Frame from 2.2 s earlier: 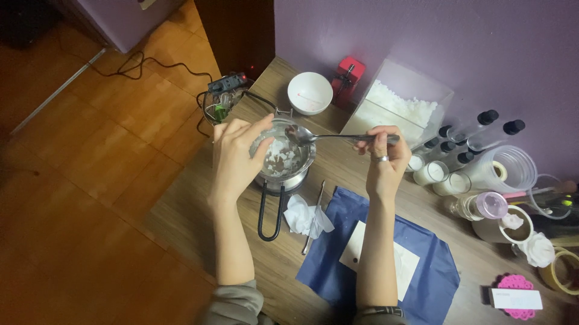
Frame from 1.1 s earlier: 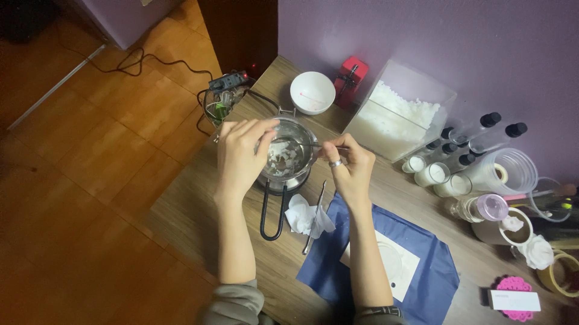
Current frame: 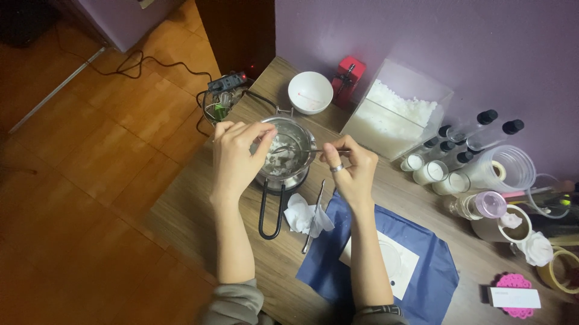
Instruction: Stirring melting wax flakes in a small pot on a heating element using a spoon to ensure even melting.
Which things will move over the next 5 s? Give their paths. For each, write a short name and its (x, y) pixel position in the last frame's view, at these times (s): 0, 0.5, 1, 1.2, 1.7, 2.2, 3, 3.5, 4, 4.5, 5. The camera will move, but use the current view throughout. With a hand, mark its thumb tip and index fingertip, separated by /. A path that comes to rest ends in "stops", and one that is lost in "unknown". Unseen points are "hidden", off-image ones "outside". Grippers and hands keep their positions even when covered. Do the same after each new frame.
metal spoon: (312, 150) (310, 144) (314, 152) (308, 158) (302, 143) (308, 150) (304, 139) stops
left hand: (275, 133)/(275, 131) (274, 135)/(274, 131) (273, 136)/(274, 132) (273, 136)/(274, 131) (274, 136)/(273, 132) (268, 131)/(269, 129) (264, 130)/(267, 128) stops
right hand: (325, 141)/(325, 153) (324, 138)/(321, 146) (329, 142)/(329, 154) (320, 145)/(322, 158) (309, 144)/(310, 148) (321, 144)/(319, 149) (313, 145)/(311, 148) stops

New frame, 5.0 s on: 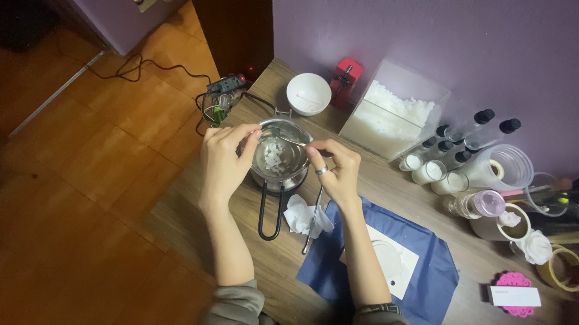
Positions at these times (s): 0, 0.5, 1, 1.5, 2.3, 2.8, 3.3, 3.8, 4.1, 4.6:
metal spoon: (298, 144) (292, 149) (291, 148) (291, 149) (292, 149) (290, 150) (288, 151) (287, 152) stops
left hand: (259, 134)/(261, 132) (257, 133)/(259, 131) (254, 132)/(258, 131) (253, 132)/(257, 131) (237, 131)/(238, 124) (242, 132)/(244, 122) stops
right hand: (309, 146)/(306, 148) (302, 150)/(302, 153) (301, 150)/(299, 153) (301, 152)/(299, 153) (302, 153)/(299, 154) (300, 153)/(296, 156) (296, 157)/(294, 158) stops

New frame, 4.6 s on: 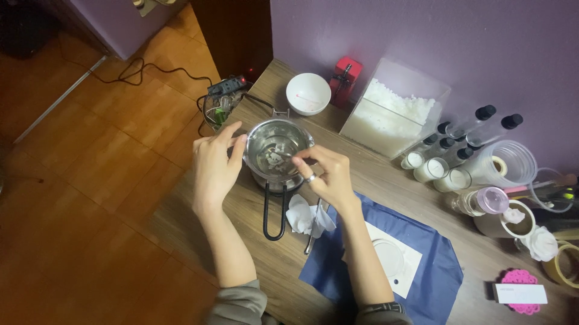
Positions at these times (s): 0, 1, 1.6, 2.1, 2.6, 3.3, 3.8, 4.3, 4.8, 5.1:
metal spoon: (289, 155) (306, 160) (310, 152) (308, 156) (305, 147) (308, 150) (306, 146) (299, 145) (300, 153) (296, 149)
right hand: (293, 157)/(294, 160) (309, 151)/(312, 155) (314, 144)/(316, 147) (313, 148)/(316, 152) (311, 147)/(311, 150) (322, 144)/(318, 150) (318, 142)/(315, 144) (308, 145)/(307, 144) (312, 148)/(308, 148) (306, 144)/(303, 143)

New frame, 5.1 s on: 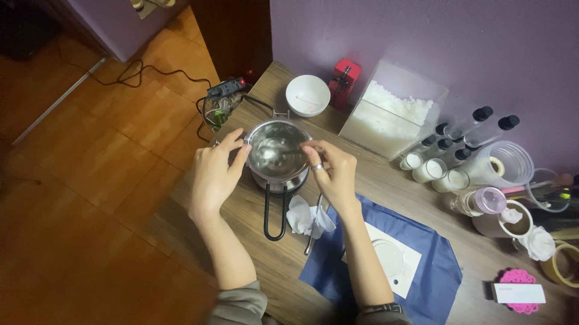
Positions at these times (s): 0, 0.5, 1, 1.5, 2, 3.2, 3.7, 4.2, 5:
metal spoon: (295, 150) (308, 157) (307, 148) (289, 161) (298, 147) (306, 158) (310, 140) (307, 148) (304, 147)
right hand: (305, 145)/(302, 144) (317, 152)/(316, 155) (315, 148)/(314, 148) (295, 158)/(296, 156) (305, 148)/(302, 145) (313, 146)/(306, 151) (326, 133)/(318, 135) (323, 135)/(314, 144) (320, 134)/(312, 142)

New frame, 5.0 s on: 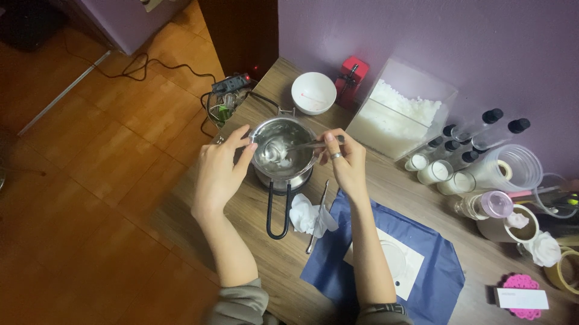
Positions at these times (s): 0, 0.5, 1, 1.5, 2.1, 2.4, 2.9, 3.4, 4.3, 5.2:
metal spoon: (309, 145) (313, 141) (313, 141) (310, 150) (314, 142) (318, 151) (316, 155) (316, 155) (311, 155) (309, 151)
left hand: (255, 143)/(248, 127) (255, 145)/(248, 128) (254, 145)/(247, 128) (254, 146)/(247, 130) (249, 138)/(257, 136) (259, 144)/(259, 148) (268, 144)/(277, 144) (280, 139)/(288, 140) (277, 141)/(283, 139) (280, 136)/(279, 141)
right hand: (327, 133)/(318, 140) (334, 138)/(323, 141) (331, 133)/(322, 139) (330, 133)/(319, 143) (333, 139)/(322, 144) (334, 139)/(326, 150) (331, 141)/(323, 153) (330, 149)/(320, 154) (323, 151)/(315, 156) (318, 147)/(310, 150)

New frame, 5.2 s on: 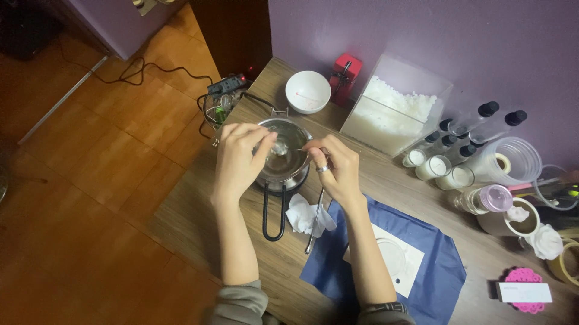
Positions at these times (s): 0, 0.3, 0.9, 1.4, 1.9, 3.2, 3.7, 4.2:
metal spoon: (301, 150) (303, 147) (292, 149) (297, 144) (300, 151) (302, 155) (297, 158) (290, 154)
left hand: (273, 135)/(272, 141) (275, 138)/(279, 139) (290, 148)/(290, 140) (279, 139)/(288, 134) (276, 138)/(282, 126) (278, 139)/(278, 128) (276, 139)/(276, 128) (273, 137)/(278, 127)
right hand: (311, 146)/(303, 148) (313, 145)/(306, 148) (295, 159)/(290, 146) (306, 151)/(300, 146) (305, 155)/(302, 153) (306, 157)/(306, 159) (302, 157)/(298, 160) (296, 159)/(292, 160)

